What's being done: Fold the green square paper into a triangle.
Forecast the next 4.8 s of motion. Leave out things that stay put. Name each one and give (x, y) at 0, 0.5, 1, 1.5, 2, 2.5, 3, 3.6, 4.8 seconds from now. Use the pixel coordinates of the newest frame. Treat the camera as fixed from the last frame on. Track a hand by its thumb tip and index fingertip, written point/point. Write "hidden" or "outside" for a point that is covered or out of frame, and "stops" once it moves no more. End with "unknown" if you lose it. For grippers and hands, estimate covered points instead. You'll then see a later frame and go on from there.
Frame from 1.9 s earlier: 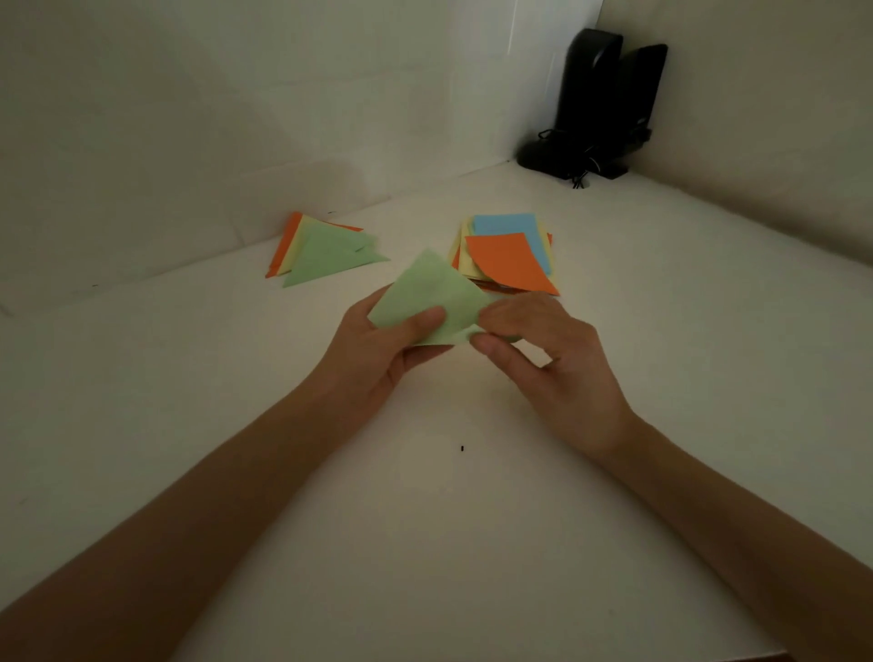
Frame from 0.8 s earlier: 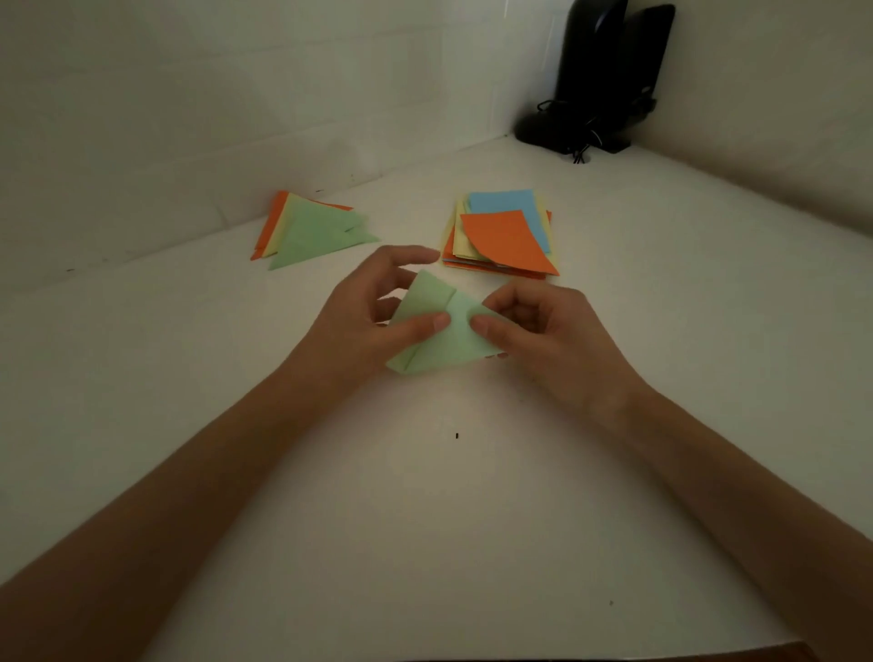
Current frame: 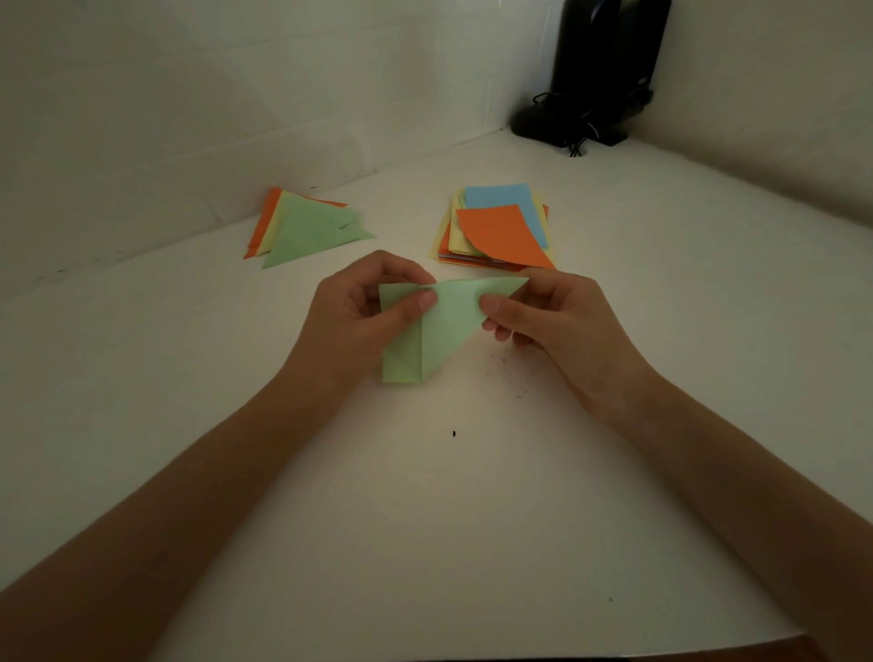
green square paper: (436, 318) (431, 324) (426, 322) (438, 229) (410, 246) (435, 247) (485, 299) (442, 294) (447, 352)
left hand: (434, 297)/(431, 285) (436, 295)/(438, 281) (434, 291)/(439, 280) (351, 214)/(417, 242) (461, 305)/(469, 299) (403, 264)/(406, 266) (430, 276)/(452, 288) (391, 265)/(414, 278) (437, 289)/(453, 299)
right hand: (481, 302)/(482, 311) (494, 283)/(511, 302) (500, 282)/(499, 306) (506, 270)/(508, 288) (466, 301)/(477, 321) (479, 306)/(487, 324) (466, 299)/(456, 285) (443, 346)/(439, 288) (481, 303)/(472, 304)

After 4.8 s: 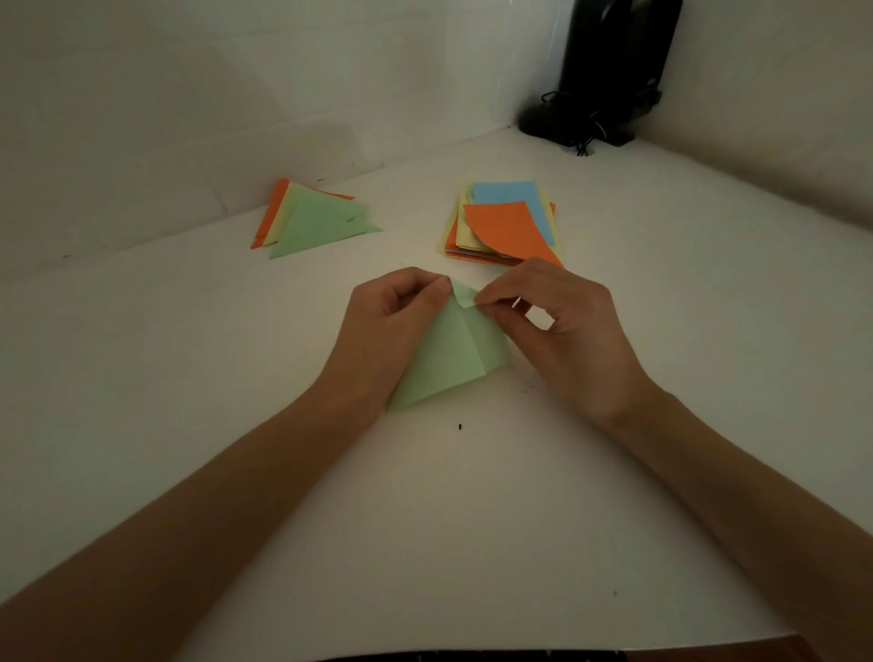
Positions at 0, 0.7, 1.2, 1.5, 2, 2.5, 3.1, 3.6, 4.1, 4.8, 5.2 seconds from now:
green square paper: (454, 345) (461, 359) (479, 354) (501, 357) (505, 361) (505, 362) (491, 322) (489, 319) (499, 358) (484, 330) (483, 324)
left hand: (445, 282)/(461, 293) (467, 294)/(473, 299) (456, 274)/(468, 299) (462, 298)/(469, 304) (469, 306)/(475, 307) (467, 310)/(468, 311) (445, 284)/(450, 286) (419, 290)/(435, 283) (461, 317)/(463, 304) (437, 297)/(441, 295) (434, 301)/(441, 288)
right hand: (489, 298)/(480, 298) (468, 295)/(474, 302) (480, 299)/(485, 306) (482, 299)/(485, 298) (479, 305)/(482, 305) (487, 298)/(479, 306) (488, 302)/(484, 282) (507, 304)/(481, 287) (480, 311)/(474, 315) (494, 295)/(493, 300) (501, 286)/(499, 293)

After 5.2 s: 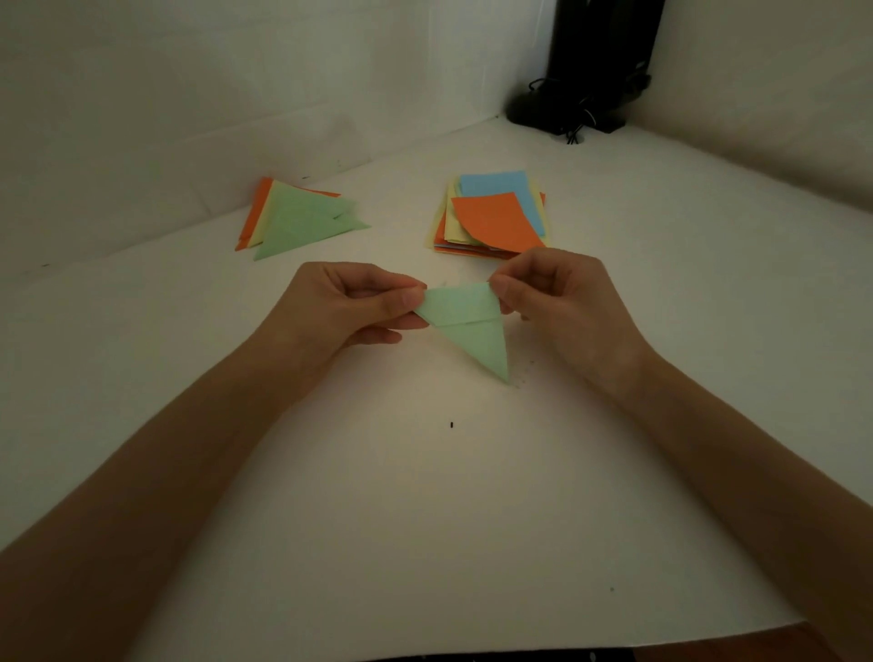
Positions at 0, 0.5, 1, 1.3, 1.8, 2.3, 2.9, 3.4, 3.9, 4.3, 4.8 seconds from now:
green square paper: (472, 319) (478, 302) (461, 293) (470, 322) (474, 303) (473, 319) (469, 330) (476, 329) (462, 327) (469, 330) (489, 355)
left hand: (421, 298)/(428, 284) (408, 278)/(430, 261) (434, 295)/(437, 284) (451, 323)/(447, 270) (447, 310)/(430, 256) (452, 297)/(447, 297) (430, 300)/(433, 276) (424, 301)/(432, 288) (408, 295)/(423, 284) (420, 294)/(417, 291) (450, 320)/(456, 311)
right hand: (490, 280)/(488, 287) (477, 289)/(483, 295) (460, 324)/(462, 241) (476, 281)/(462, 295) (520, 256)/(510, 288) (480, 284)/(482, 285) (492, 276)/(492, 276) (494, 274)/(493, 273) (489, 302)/(481, 287) (509, 304)/(472, 299) (459, 319)/(458, 325)

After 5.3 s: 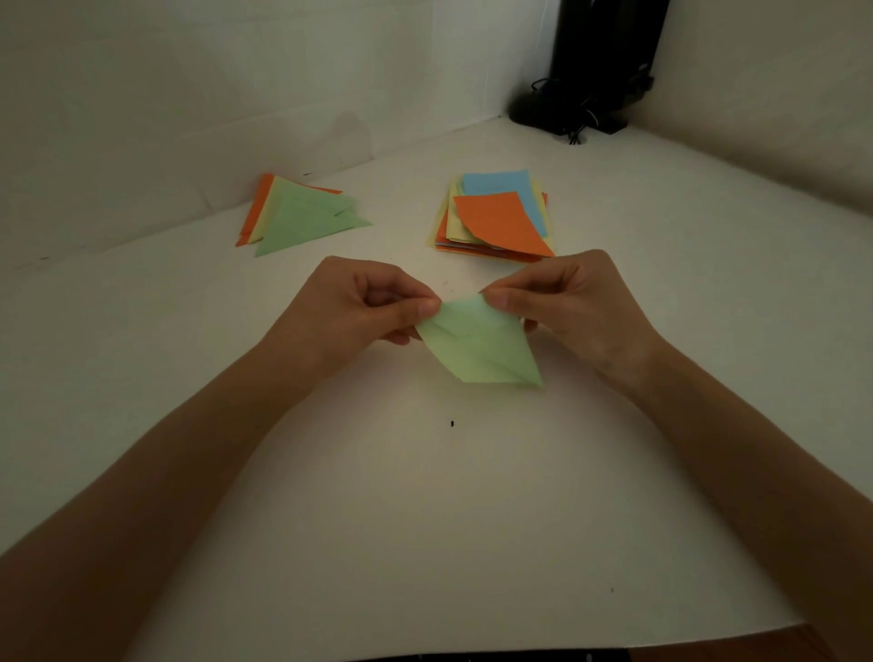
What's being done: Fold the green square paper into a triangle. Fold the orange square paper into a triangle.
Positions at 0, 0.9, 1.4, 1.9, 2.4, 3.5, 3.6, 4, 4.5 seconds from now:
green square paper: (480, 340) (487, 299) (499, 248) (473, 253) (454, 229) (296, 214) stops
orange square paper: (498, 221) (498, 221) (498, 221) (498, 221) (498, 221) (489, 210) (490, 209) (460, 238) (469, 220)
left hand: (432, 306)/(442, 300) (434, 297)/(433, 297) (451, 281)/(449, 290) (432, 285)/(441, 293) (445, 260)/(451, 271) (264, 240)/(248, 249) (266, 242)/(244, 246) (407, 248)/(408, 272) (409, 297)/(406, 291)
right hand: (486, 296)/(482, 293) (518, 236)/(472, 271) (473, 294)/(469, 308) (526, 252)/(525, 267) (492, 268)/(488, 291) (497, 256)/(501, 220) (511, 236)/(507, 226) (514, 254)/(502, 255) (498, 266)/(481, 250)

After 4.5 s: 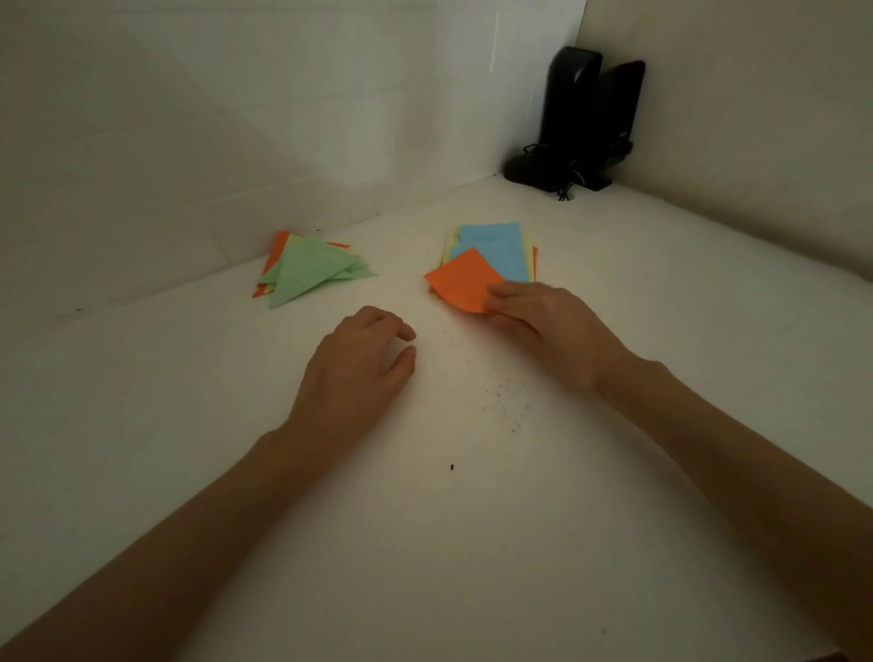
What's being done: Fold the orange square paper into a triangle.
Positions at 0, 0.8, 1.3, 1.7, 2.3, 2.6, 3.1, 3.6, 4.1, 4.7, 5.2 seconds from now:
orange square paper: (467, 281) (450, 371) (456, 370) (451, 373) (447, 321) (445, 317) (445, 327) (447, 335) (451, 337) (428, 329) (426, 256)
left hand: (412, 346)/(409, 339) (439, 373)/(433, 340) (458, 363)/(446, 336) (462, 362)/(450, 344) (456, 310)/(456, 294) (452, 310)/(450, 302) (455, 312)/(454, 287) (451, 308)/(450, 294) (450, 306)/(454, 292) (434, 289)/(421, 264) (449, 297)/(456, 303)
right hand: (493, 317)/(478, 301) (486, 348)/(494, 358) (476, 353)/(484, 345) (480, 351)/(483, 363) (477, 300)/(481, 313) (474, 310)/(481, 313) (469, 314)/(479, 319) (472, 307)/(482, 315) (485, 300)/(489, 307) (487, 310)/(477, 322) (466, 314)/(465, 323)

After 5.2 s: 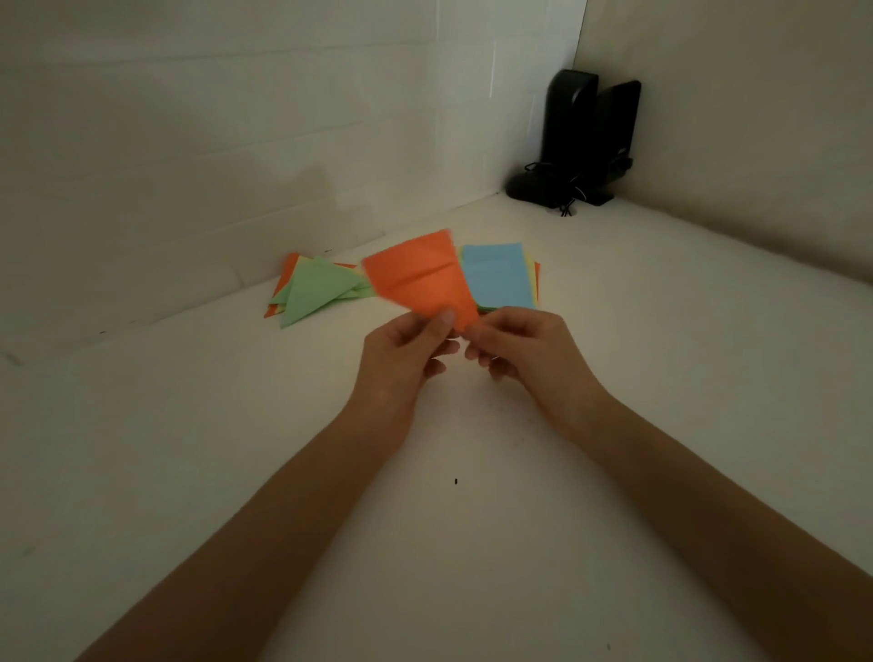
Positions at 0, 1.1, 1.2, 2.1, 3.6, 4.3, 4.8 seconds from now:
orange square paper: (424, 277) (451, 318) (462, 310) (468, 298) (453, 368) (450, 373) (455, 384)
left hand: (452, 314)/(458, 319) (396, 286)/(407, 289) (386, 272)/(401, 285) (436, 313)/(440, 312) (456, 334)/(454, 328) (444, 324)/(456, 330) (445, 325)/(456, 333)
right hand: (468, 330)/(467, 338) (459, 339)/(478, 348) (467, 336)/(485, 346) (493, 317)/(481, 301) (471, 333)/(474, 329) (483, 334)/(462, 318) (485, 336)/(460, 327)

